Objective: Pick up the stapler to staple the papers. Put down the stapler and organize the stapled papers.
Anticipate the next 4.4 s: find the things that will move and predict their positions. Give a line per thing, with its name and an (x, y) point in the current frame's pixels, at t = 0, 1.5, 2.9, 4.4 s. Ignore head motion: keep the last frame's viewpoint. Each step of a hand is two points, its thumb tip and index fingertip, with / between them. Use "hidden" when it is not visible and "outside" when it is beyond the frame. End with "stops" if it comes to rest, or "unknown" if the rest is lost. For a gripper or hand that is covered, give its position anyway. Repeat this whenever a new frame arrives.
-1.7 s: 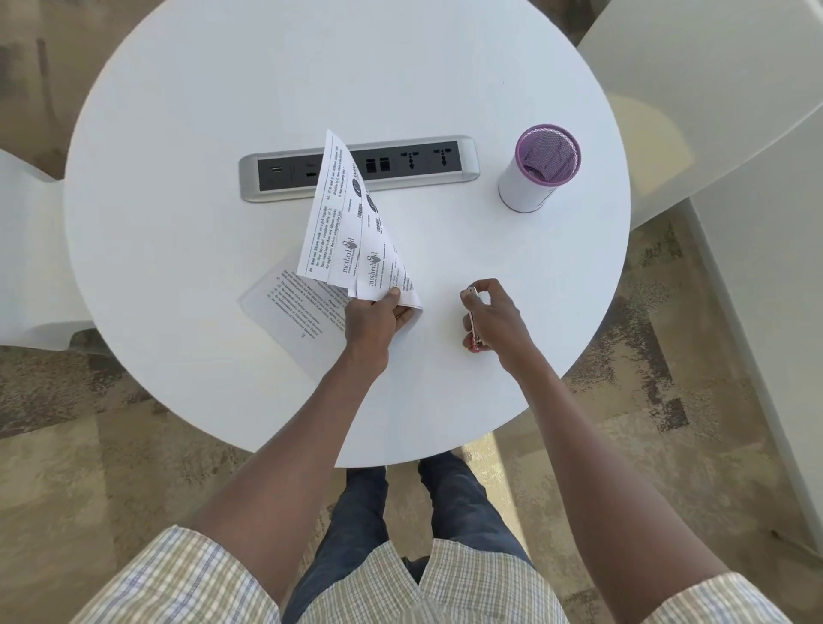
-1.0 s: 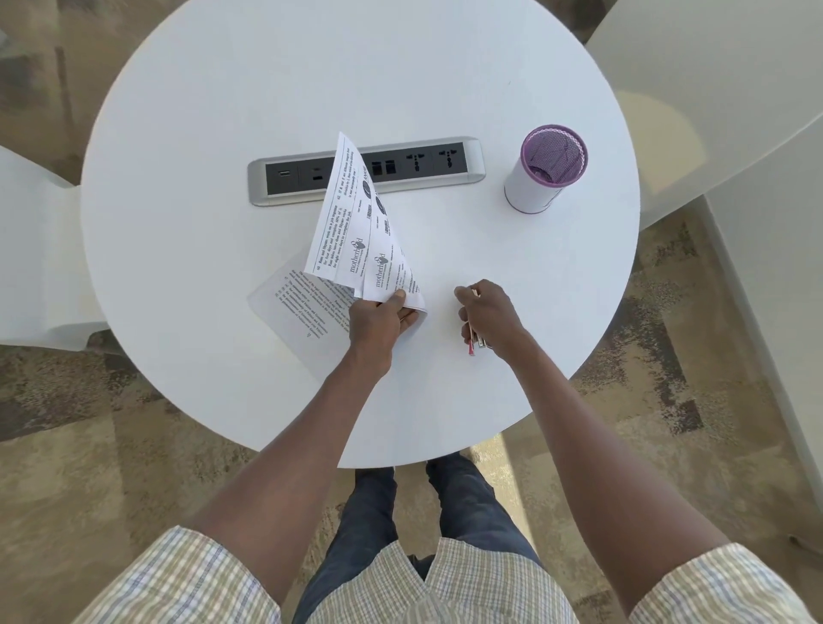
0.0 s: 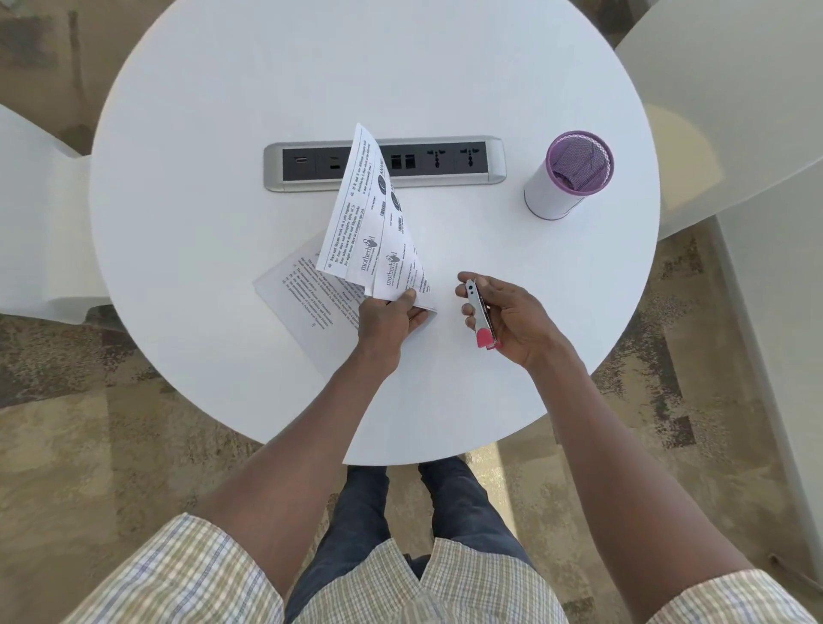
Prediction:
stack of printed papers: (360, 261) (324, 218) (428, 176) (405, 142)
left hand: (413, 295)/(413, 285) (346, 257)/(347, 245) (354, 219)/(376, 204) (309, 138)/(304, 130)
right hand: (476, 283)/(457, 282) (487, 284)/(484, 282) (442, 216)/(462, 181) (467, 200)/(474, 184)

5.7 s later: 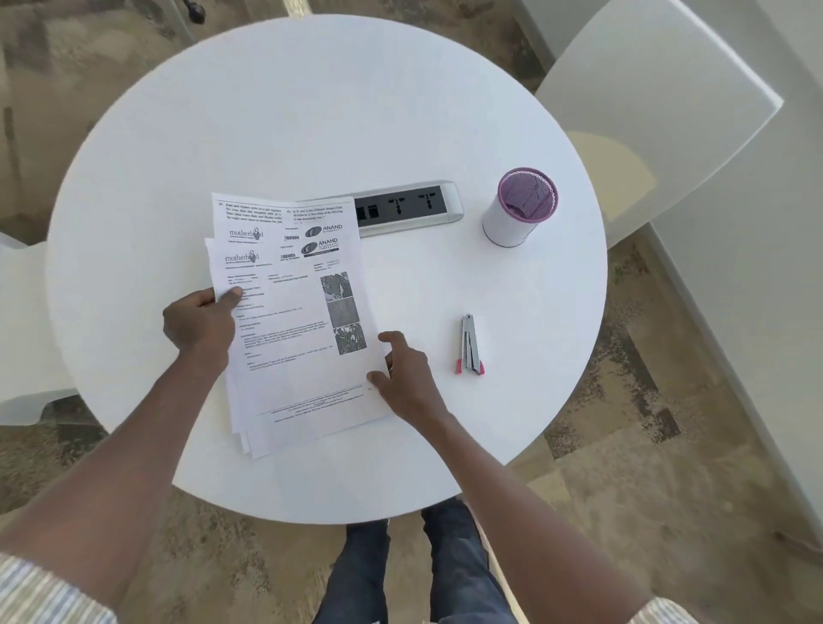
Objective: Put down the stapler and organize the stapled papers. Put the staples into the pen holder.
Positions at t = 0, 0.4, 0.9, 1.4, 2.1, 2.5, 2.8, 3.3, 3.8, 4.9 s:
stack of printed papers: (296, 322) (306, 332) (315, 335) stops
silver and pink stapler: (469, 346) (469, 346) (472, 342) (487, 331) (475, 354) (459, 356) (462, 351) (479, 350) (480, 333) (485, 336)
left hand: (240, 289)/(230, 292) (252, 306)/(245, 312) (309, 314)/(290, 301) (391, 325)/(389, 318) (444, 340)/(448, 334) (432, 340)/(433, 344) (434, 341)/(440, 344) (457, 338)/(443, 333) (414, 319)/(407, 306) (393, 332)/(367, 298)
right hand: (375, 373)/(381, 337) (381, 388)/(388, 351) (461, 352)/(485, 347) (488, 342)/(497, 351) (479, 345)/(460, 356) (462, 352)/(449, 351) (463, 355)/(456, 343) (480, 362)/(475, 341) (485, 321)/(484, 314) (508, 306)/(497, 298)

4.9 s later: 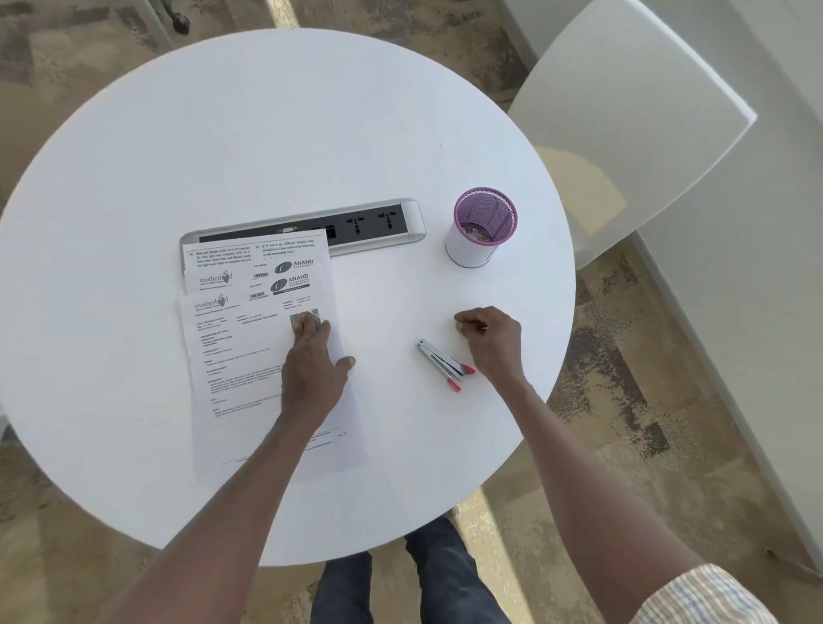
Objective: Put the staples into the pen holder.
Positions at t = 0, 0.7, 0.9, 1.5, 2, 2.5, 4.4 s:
left hand: (347, 358)/(321, 322) (346, 358)/(321, 322) (346, 358)/(321, 322) (345, 357)/(322, 321) (334, 356)/(320, 319) (330, 304)/(301, 272) (328, 300)/(297, 277)
right hand: (469, 329)/(458, 322) (463, 320)/(456, 333) (467, 316)/(448, 324) (494, 226)/(493, 243) (506, 224)/(499, 240) (485, 174)/(476, 180) (446, 130)/(448, 133)

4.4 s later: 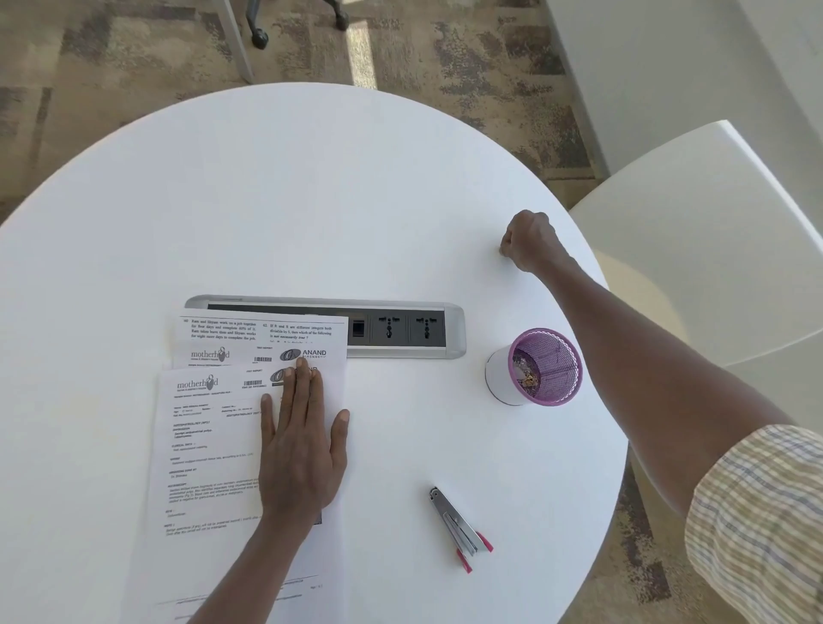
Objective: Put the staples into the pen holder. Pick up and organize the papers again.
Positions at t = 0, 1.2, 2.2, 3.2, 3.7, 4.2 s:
left hand: (337, 415)/(308, 375) (338, 414)/(306, 375) (338, 418)/(305, 377) (335, 451)/(296, 402) (318, 451)/(287, 404) (211, 453)/(180, 408)
right hand: (512, 237)/(513, 237) (513, 258)/(510, 253) (560, 349)/(555, 343) (586, 366)/(564, 360) (569, 361)/(561, 356) (357, 467)/(374, 431)

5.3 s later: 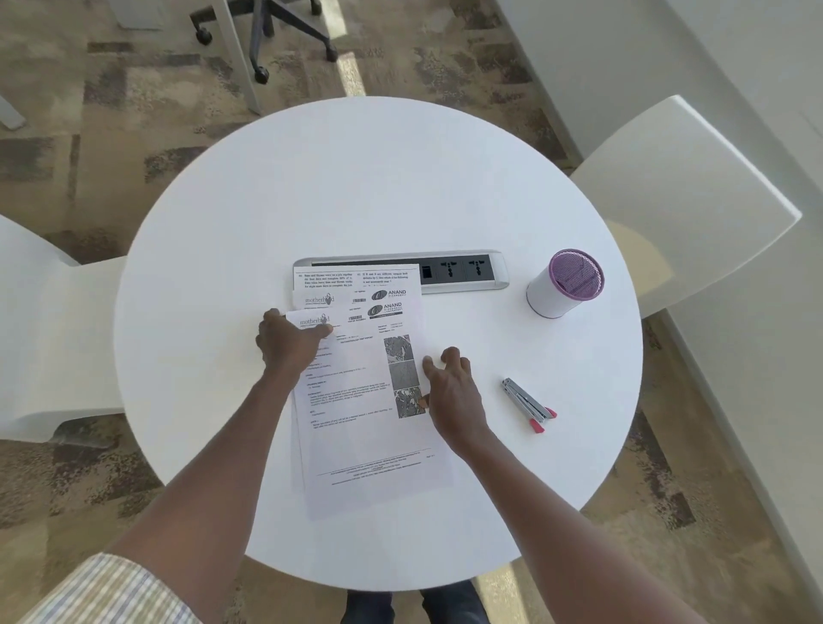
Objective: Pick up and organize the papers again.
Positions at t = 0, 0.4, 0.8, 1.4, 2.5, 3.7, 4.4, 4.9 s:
stack of printed papers: (366, 386) (365, 383) (368, 378) (409, 267) (416, 344) (421, 340) (418, 377) (410, 379)
left hand: (330, 325)/(282, 316) (334, 327)/(301, 319) (323, 348)/(323, 338) (335, 289)/(328, 275) (383, 341)/(332, 324) (352, 344)/(347, 328) (388, 309)/(379, 319) (428, 295)/(433, 292)
right hand: (432, 399)/(430, 360) (432, 395)/(431, 355) (411, 383)/(451, 339) (454, 303)/(453, 299) (466, 343)/(488, 311) (462, 360)/(467, 336) (475, 277)/(480, 242) (469, 299)/(465, 285)

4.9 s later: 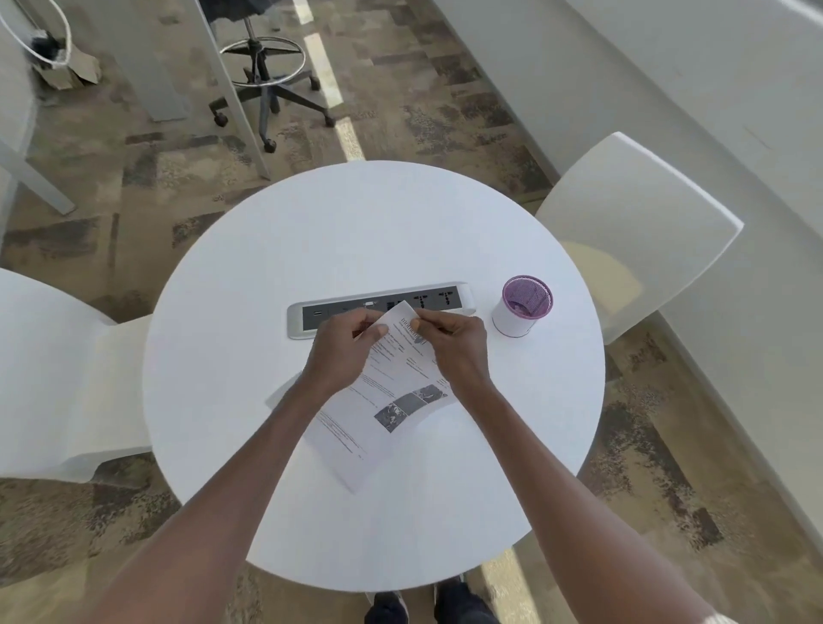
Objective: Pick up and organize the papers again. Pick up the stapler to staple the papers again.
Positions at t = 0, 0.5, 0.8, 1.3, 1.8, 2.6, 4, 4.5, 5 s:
silver and pink stapler: (503, 421) (503, 421) (487, 407) (506, 377) (513, 318) (471, 310) (452, 314) (471, 303) (508, 379)
left hand: (382, 325)/(388, 323) (385, 315)/(385, 312) (383, 312)/(381, 307) (384, 316)/(382, 309) (404, 329)/(402, 318) (412, 335)/(411, 327) (409, 331)/(412, 320) (394, 322)/(398, 321) (373, 313)/(373, 309)
right hand: (416, 326)/(414, 315) (476, 354)/(478, 347) (484, 431)/(496, 408) (495, 388)/(496, 388) (504, 321)/(493, 316) (460, 312)/(455, 305) (438, 323)/(441, 313) (460, 298)/(459, 301) (502, 381)/(506, 396)

